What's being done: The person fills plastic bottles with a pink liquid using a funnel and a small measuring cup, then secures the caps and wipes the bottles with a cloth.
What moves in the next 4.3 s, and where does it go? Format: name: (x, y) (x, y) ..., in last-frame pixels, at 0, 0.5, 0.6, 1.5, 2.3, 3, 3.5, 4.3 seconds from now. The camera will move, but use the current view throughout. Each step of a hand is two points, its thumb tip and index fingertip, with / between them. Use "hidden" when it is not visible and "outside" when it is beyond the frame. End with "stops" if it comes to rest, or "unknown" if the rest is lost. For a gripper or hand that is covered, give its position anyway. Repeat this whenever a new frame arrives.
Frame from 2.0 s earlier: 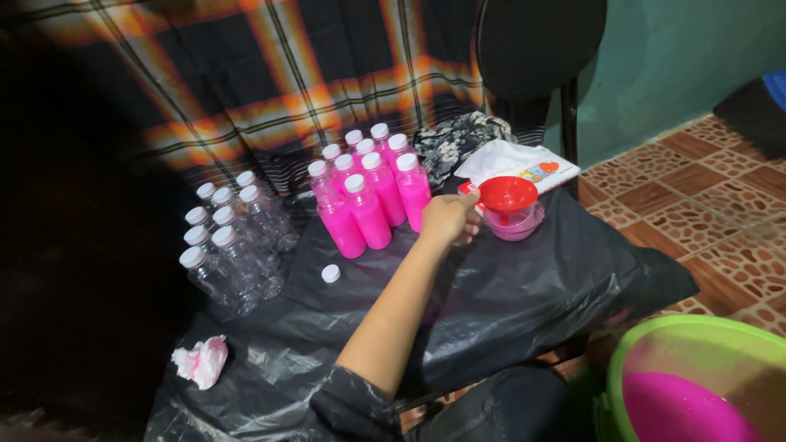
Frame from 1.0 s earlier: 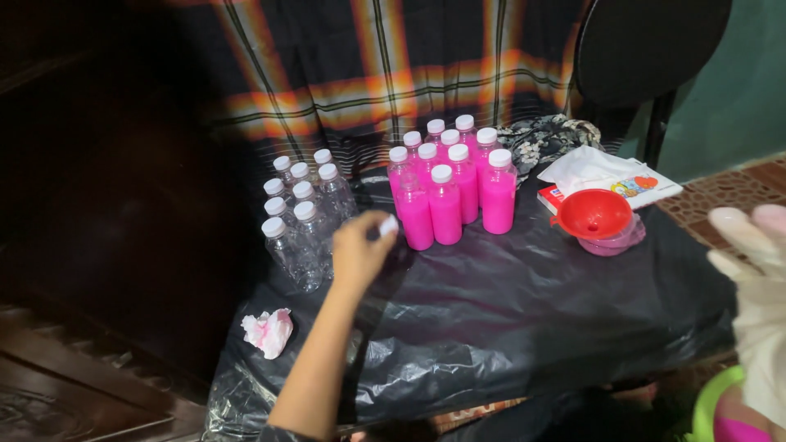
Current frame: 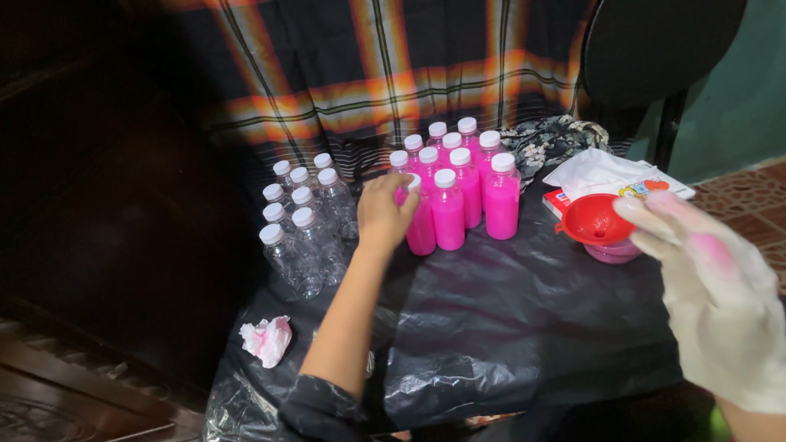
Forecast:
left hand: (417, 190)/(412, 180) (425, 210)/(384, 179) (424, 212)/(392, 189) (426, 213)/(395, 193) (425, 212)/(396, 191) (425, 214)/(396, 192) (425, 214)/(395, 193) (328, 293)/(319, 264)
right hand: (699, 237)/(657, 200) (414, 176)/(405, 154) (392, 183)/(387, 162) (396, 203)/(366, 174) (408, 196)/(368, 167) (400, 189)/(368, 147) (412, 200)/(374, 165) (319, 231)/(301, 201)

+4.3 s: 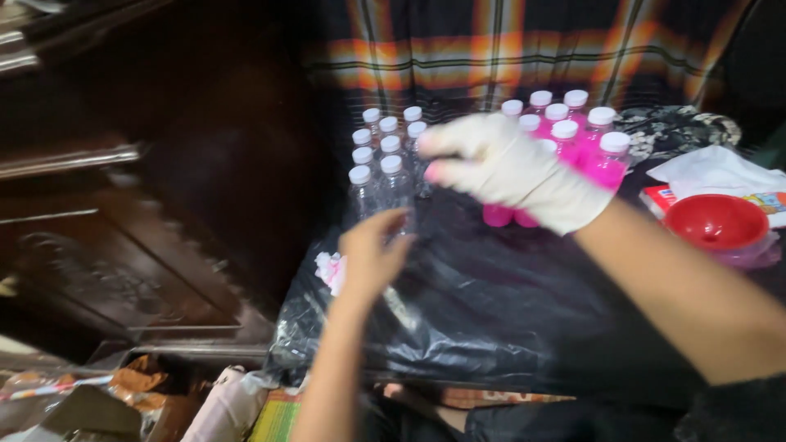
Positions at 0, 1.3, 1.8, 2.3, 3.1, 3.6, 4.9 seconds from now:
crumpled pink-stained tissue: (329, 271) (382, 258) (453, 225) (329, 257) (333, 277) stops
white tissue sheet: (710, 169) (710, 169) (710, 169) (710, 169) (737, 142) hidden (440, 228)
left hand: (411, 238)/(408, 209) (377, 273)/(369, 255) (437, 230)/(435, 229) (329, 276)/(319, 260) (331, 296)/(304, 256) (346, 309)/(327, 267) (427, 337)/(426, 308)
right hand: (429, 172)/(418, 140) (691, 270)/(676, 250) unknown

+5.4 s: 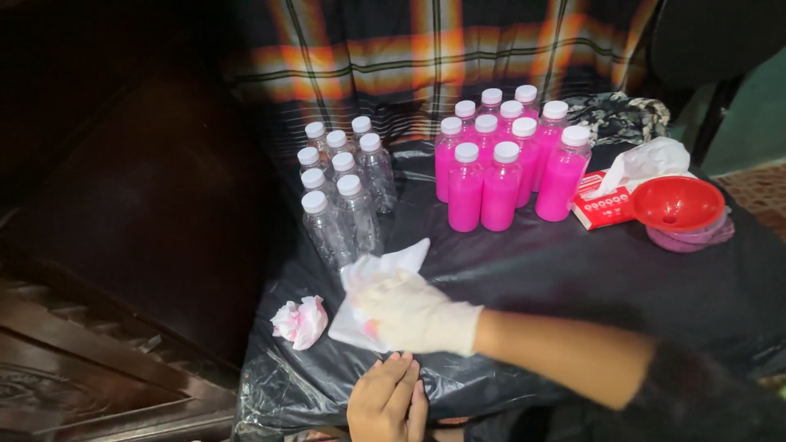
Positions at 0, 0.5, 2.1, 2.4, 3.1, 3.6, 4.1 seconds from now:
white tissue sheet: (375, 289) (501, 253) outside (687, 278) (520, 303) (494, 287) (490, 295)
left hand: (419, 383)/(417, 365) (417, 384)/(417, 366) (417, 381)/(420, 367) (422, 393)/(423, 371) (422, 405)/(421, 383) (422, 407)/(422, 384) (517, 354)/(508, 313)
right hand: (373, 326)/(354, 297) (494, 278)/(485, 260) outside (726, 275)/(744, 279) (504, 338)/(493, 330) (524, 296)/(522, 290) (517, 333)/(500, 310)

